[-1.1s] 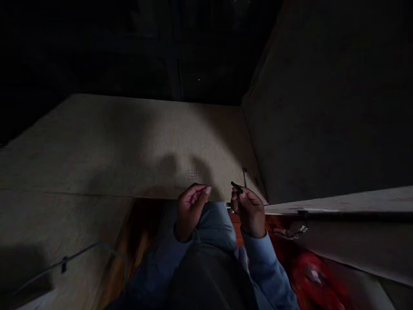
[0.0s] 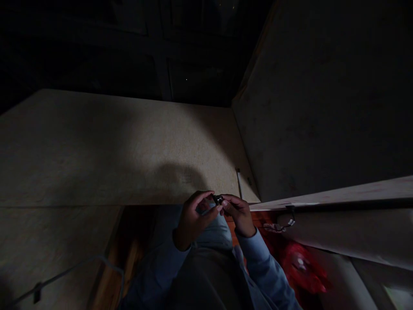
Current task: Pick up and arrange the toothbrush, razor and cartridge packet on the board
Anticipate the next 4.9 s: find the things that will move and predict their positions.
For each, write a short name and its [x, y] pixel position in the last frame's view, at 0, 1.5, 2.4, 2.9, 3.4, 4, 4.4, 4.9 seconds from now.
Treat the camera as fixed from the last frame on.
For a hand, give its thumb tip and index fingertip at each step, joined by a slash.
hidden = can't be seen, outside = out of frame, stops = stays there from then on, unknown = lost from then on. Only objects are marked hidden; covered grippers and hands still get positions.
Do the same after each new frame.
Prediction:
dark razor: [218, 200] [228, 173] [228, 181] stops
clear plastic razor cover: [183, 177] [183, 177] [183, 177] [183, 177] [187, 176] [216, 175] [236, 174] hidden
left hand: [218, 207]/[215, 194] [181, 200]/[183, 200] [182, 184]/[184, 182] [188, 183]/[185, 167] [187, 183]/[187, 169] [207, 184]/[208, 169] [235, 177]/[235, 163] [248, 174]/[246, 168]
right hand: [222, 202]/[217, 200] [229, 176]/[230, 176] [248, 185]/[249, 185] [248, 186]/[249, 186] [247, 187]/[249, 186] [243, 195]/[243, 190] [236, 197]/[234, 192] [242, 205]/[239, 202]

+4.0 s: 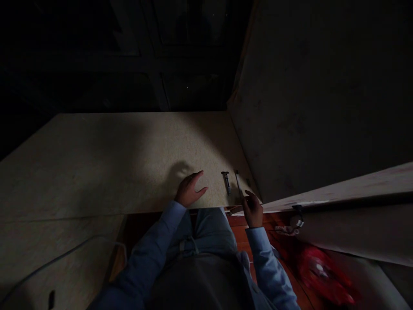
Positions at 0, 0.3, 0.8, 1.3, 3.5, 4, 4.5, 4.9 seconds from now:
clear plastic razor cover: [211, 178] [228, 176] hidden hidden hidden hidden hidden hidden
left hand: [206, 187]/[204, 173] [233, 179]/[232, 164] [249, 175]/[246, 169] [236, 169]/[238, 166] [189, 193]/[194, 191] stops
right hand: [243, 197]/[244, 192] [235, 200]/[234, 195] [243, 208]/[240, 205] [235, 205]/[232, 204] unknown

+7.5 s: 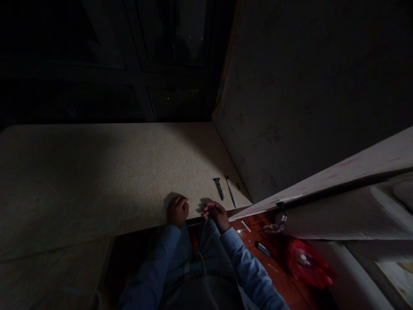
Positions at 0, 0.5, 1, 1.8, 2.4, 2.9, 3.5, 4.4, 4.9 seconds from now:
white toothbrush: [231, 192] [231, 192] [231, 192] [236, 192] [227, 190] [203, 197] [189, 195] [175, 195] [171, 191]
left hand: [185, 202]/[189, 201] [184, 203]/[189, 202] [184, 203]/[189, 202] [185, 203]/[190, 203] [186, 203]/[191, 203] [187, 202]/[190, 200] [188, 200]/[190, 198] [177, 197]/[176, 188] [176, 195]/[175, 186]
right hand: [209, 206]/[207, 205] [216, 206]/[213, 205] [235, 191]/[235, 185] [234, 183]/[230, 180] [227, 193]/[226, 193] [204, 196]/[203, 194] [191, 197]/[192, 198] [202, 197]/[202, 193] [201, 198]/[200, 195]

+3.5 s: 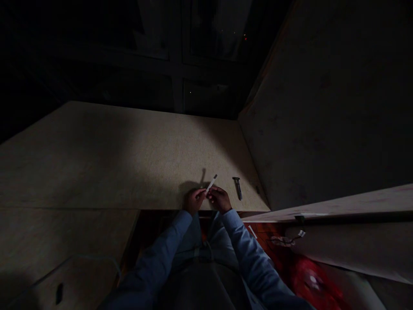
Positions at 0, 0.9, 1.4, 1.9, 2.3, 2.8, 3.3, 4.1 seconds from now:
dark razor: [237, 188] [237, 188] [237, 188] [231, 185] [226, 183] [201, 181] [199, 186] [199, 186]
white toothbrush: [209, 187] [194, 184] [191, 180] stops
left hand: [206, 192]/[207, 191] [195, 186]/[195, 178] [195, 185]/[194, 177] [194, 187]/[194, 182] [194, 186]/[195, 183] [192, 186]/[195, 183] [190, 184]/[193, 182] [189, 184]/[191, 183]
right hand: [210, 190]/[210, 190] [220, 192]/[220, 188] [219, 192]/[218, 189] unknown

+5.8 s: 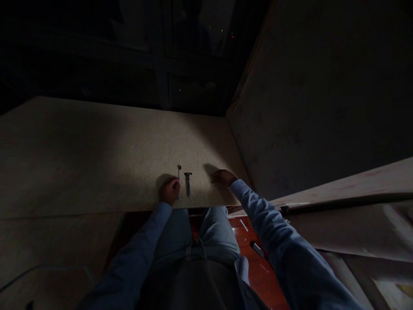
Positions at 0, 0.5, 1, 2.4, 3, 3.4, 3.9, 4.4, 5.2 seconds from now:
cartridge packet with teal strip: [215, 177] [198, 181] [200, 181] [199, 182] [199, 183] [199, 182] [200, 184] stops
left hand: [177, 183]/[180, 181] [177, 184]/[181, 182] [178, 184]/[181, 182] [178, 184]/[182, 183] [178, 184]/[182, 182] [177, 185]/[181, 183] [200, 191]/[203, 177] [198, 190]/[202, 180] [192, 188]/[189, 178]
right hand: [214, 180]/[213, 178] [201, 182]/[197, 182] [199, 184]/[199, 183] [202, 185]/[198, 184] [201, 185]/[198, 185] [201, 186]/[198, 184] [202, 187]/[198, 185] [201, 192]/[198, 187] [207, 192]/[202, 186]

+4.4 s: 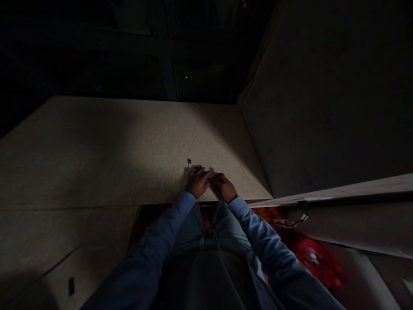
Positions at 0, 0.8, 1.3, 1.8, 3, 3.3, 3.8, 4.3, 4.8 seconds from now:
white toothbrush: [189, 164] [189, 164] [189, 164] [189, 164] [189, 164] [189, 164] [189, 164] [189, 164] [181, 198]
left hand: [208, 183]/[212, 173] [202, 182]/[199, 172] [187, 181]/[187, 176] [179, 183]/[184, 181] [182, 183]/[185, 180] [183, 183]/[186, 180] [183, 181]/[186, 179] [186, 177]/[186, 175] [187, 179]/[186, 178]
right hand: [211, 185]/[208, 180] [217, 185]/[212, 180] [218, 184]/[213, 181] [222, 184]/[220, 184] stops

